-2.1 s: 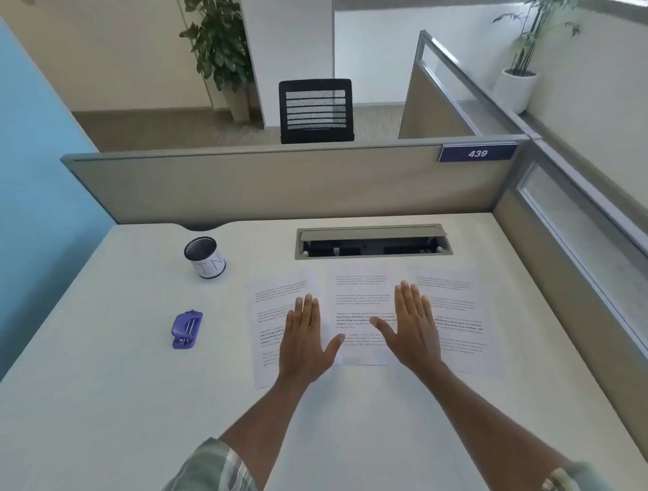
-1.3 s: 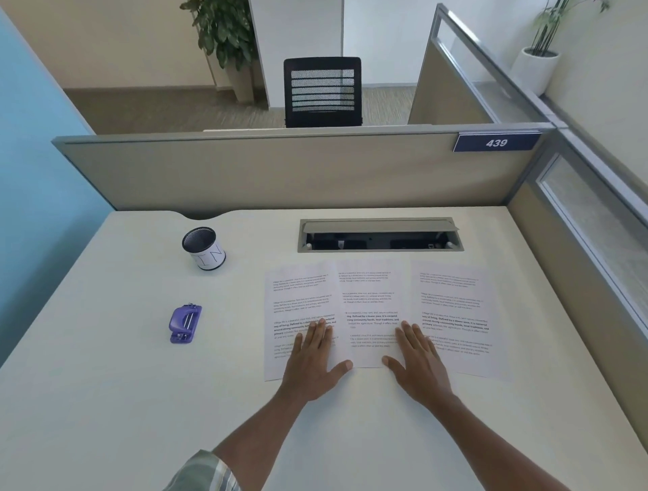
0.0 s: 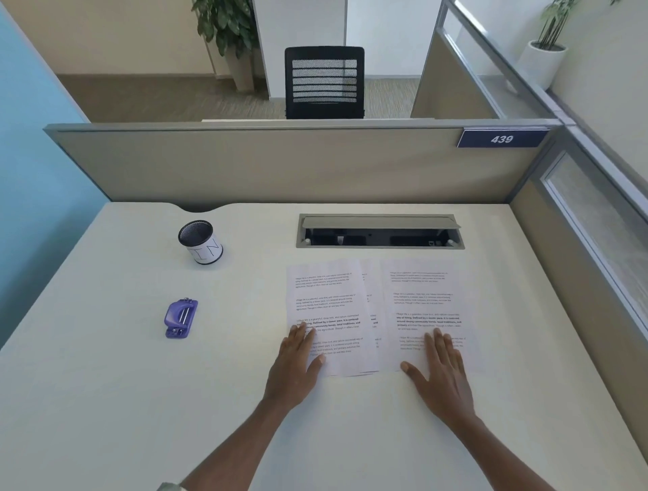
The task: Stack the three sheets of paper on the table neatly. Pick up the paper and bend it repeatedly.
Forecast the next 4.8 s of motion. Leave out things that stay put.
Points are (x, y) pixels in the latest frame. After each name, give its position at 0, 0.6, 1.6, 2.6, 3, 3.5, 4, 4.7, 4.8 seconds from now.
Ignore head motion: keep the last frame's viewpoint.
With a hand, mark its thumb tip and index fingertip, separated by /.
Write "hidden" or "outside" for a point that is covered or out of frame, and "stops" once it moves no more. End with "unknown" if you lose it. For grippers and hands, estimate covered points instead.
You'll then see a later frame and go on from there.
printed paper sheet: (331, 317) (337, 319) (342, 322) (357, 322) (357, 322) (359, 320) (358, 302) (362, 294) (362, 295)
printed paper sheet: (427, 314) (408, 316) (398, 317) hidden hidden hidden hidden hidden hidden
left hand: (320, 354)/(311, 327) (327, 357)/(317, 328) (306, 351)/(301, 333) (332, 360)/(332, 336) (332, 360)/(331, 336) (332, 360)/(331, 334) (322, 311)/(314, 304) (331, 284)/(328, 274) (331, 284)/(328, 274)
right hand: (406, 362)/(433, 333) (393, 364)/(410, 334) (407, 356)/(419, 336) (388, 352)/(406, 333) (378, 347)/(401, 326) (393, 322)/(397, 313) (397, 312)/(401, 305) (393, 295)/(397, 278) (392, 296)/(395, 278)

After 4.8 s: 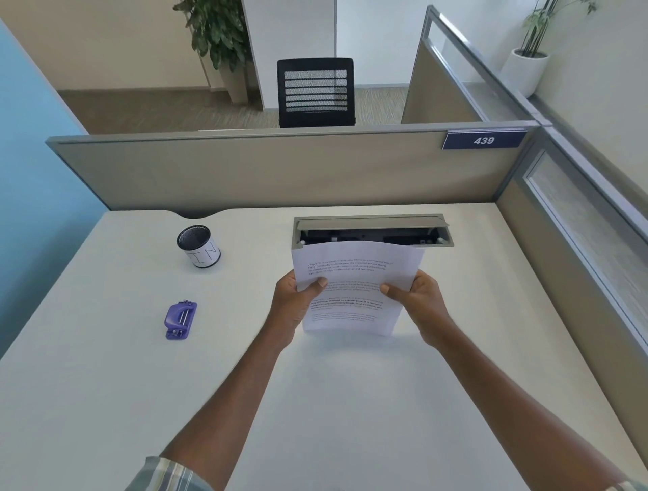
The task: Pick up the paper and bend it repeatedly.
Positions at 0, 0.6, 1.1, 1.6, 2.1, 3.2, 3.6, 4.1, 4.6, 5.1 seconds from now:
printed paper sheet: (353, 289) (350, 289) (349, 287) (347, 284) (322, 251) (350, 285) (351, 288) (347, 287) (345, 289) (339, 256)
left hand: (324, 279)/(321, 270) (324, 276)/(321, 268) (324, 279)/(322, 271) (321, 276)/(319, 270) (295, 267)/(290, 254) (311, 290)/(304, 283) (310, 291)/(304, 286) (304, 289)/(299, 284) (300, 287)/(296, 279) (293, 275)/(289, 262)
right hand: (382, 288)/(385, 272) (375, 287)/(376, 271) (374, 286)/(373, 273) (372, 289)/(371, 277) (382, 293)/(382, 282) (390, 289)/(390, 279) (388, 294)/(389, 284) (385, 292)/(386, 281) (385, 298)/(385, 285) (387, 289)/(390, 271)

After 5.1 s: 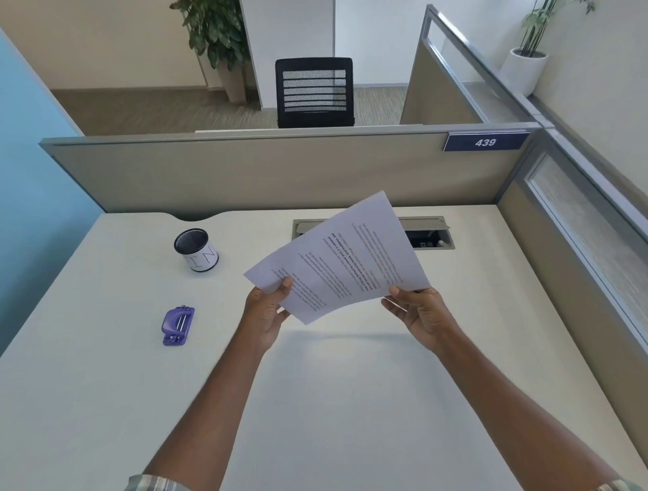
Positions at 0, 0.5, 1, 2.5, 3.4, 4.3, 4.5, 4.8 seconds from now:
printed paper sheet: (339, 261) (351, 254) (351, 279) (316, 257) (341, 289) (349, 297) (351, 299) (345, 297)
left hand: (293, 281)/(289, 268) (304, 291)/(300, 279) (328, 289)/(325, 284) (302, 277)/(296, 265) (288, 288)/(288, 277) (313, 301)/(305, 294) (313, 302)/(307, 295) (303, 296)/(296, 288)
right hand: (388, 295)/(391, 276) (371, 286)/(375, 267) (373, 293)/(371, 276) (381, 300)/(379, 289) (389, 296)/(388, 287) (389, 312)/(389, 297) (388, 316)/(389, 302) (392, 310)/(391, 298)

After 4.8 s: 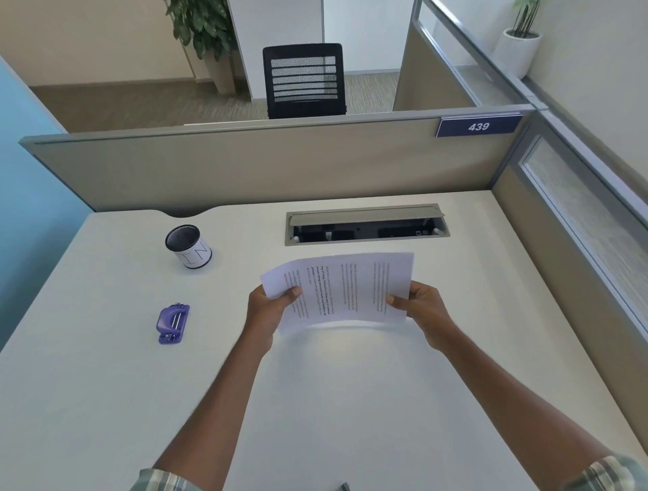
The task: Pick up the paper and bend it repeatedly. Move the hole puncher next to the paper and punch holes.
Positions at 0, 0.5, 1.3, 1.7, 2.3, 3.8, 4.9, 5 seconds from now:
printed paper sheet: (340, 289) (324, 259) (349, 287) (346, 302) (335, 301) (329, 310) (379, 317) (381, 316)
purple hole puncher: (172, 323) (172, 323) (172, 323) (172, 323) (172, 323) (208, 316) (320, 316) (321, 317)
left hand: (298, 289)/(290, 282) (293, 285)/(284, 277) (309, 301)/(308, 294) (320, 306)/(319, 302) (276, 304)/(279, 304) (205, 310)/(205, 311) (317, 310)/(315, 311) (317, 311)/(316, 312)
right hand: (388, 301)/(386, 288) (380, 288)/(381, 281) (378, 299)/(377, 288) (379, 302)/(377, 296) (369, 298)/(371, 297) (364, 309)/(363, 306) (412, 317)/(414, 315) (413, 317)/(414, 314)

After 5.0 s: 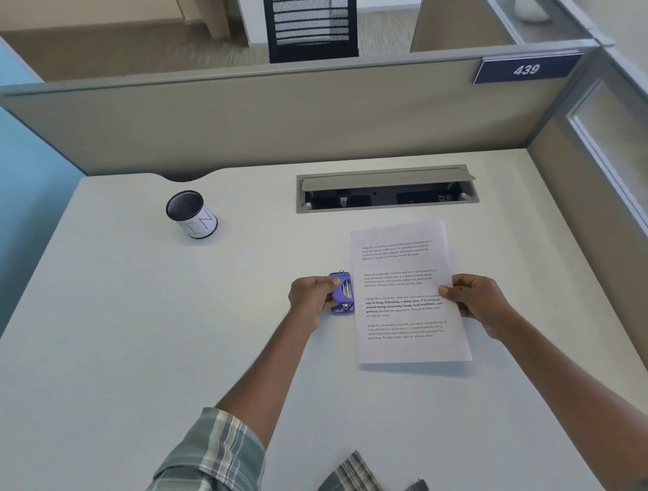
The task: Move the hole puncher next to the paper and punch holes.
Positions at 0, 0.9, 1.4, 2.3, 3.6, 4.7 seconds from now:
printed paper sheet: (405, 292) (398, 291) (389, 292) stops
left hand: (336, 285)/(334, 286) (334, 282)/(326, 279) (335, 283)/(330, 281) (337, 284)/(329, 281) (338, 295)/(329, 293) (391, 356)/(385, 336)
right hand: (440, 293)/(441, 289) (428, 292)/(429, 288) (421, 291)/(422, 287) (427, 289)/(431, 289) (450, 294)/(448, 299) (443, 332)/(449, 320)

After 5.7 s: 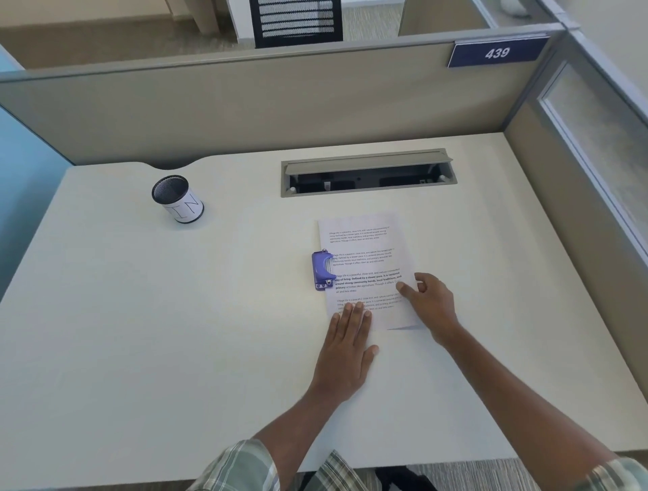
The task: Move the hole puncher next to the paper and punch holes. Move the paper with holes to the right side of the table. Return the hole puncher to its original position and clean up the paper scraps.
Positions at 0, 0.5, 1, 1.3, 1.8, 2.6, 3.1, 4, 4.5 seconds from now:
printed paper sheet: (367, 271) (376, 268) (416, 257) (450, 249) (505, 238) (515, 246) (513, 244) stops
left hand: (373, 344)/(366, 313) (369, 338)/(357, 306) (353, 282)/(354, 274) (391, 248)/(395, 248) (449, 235)/(448, 238) (467, 241)/(468, 243) (450, 242)/(458, 247) (314, 261)/(306, 254) (317, 270)/(322, 260)
right hand: (401, 283)/(409, 282) (415, 277)/(416, 273) (460, 272)/(462, 268) (494, 265)/(498, 261) (547, 251)/(550, 246) (548, 252)/(558, 253) (550, 252)/(561, 257) (344, 265)/(344, 264) (344, 272)/(342, 275)

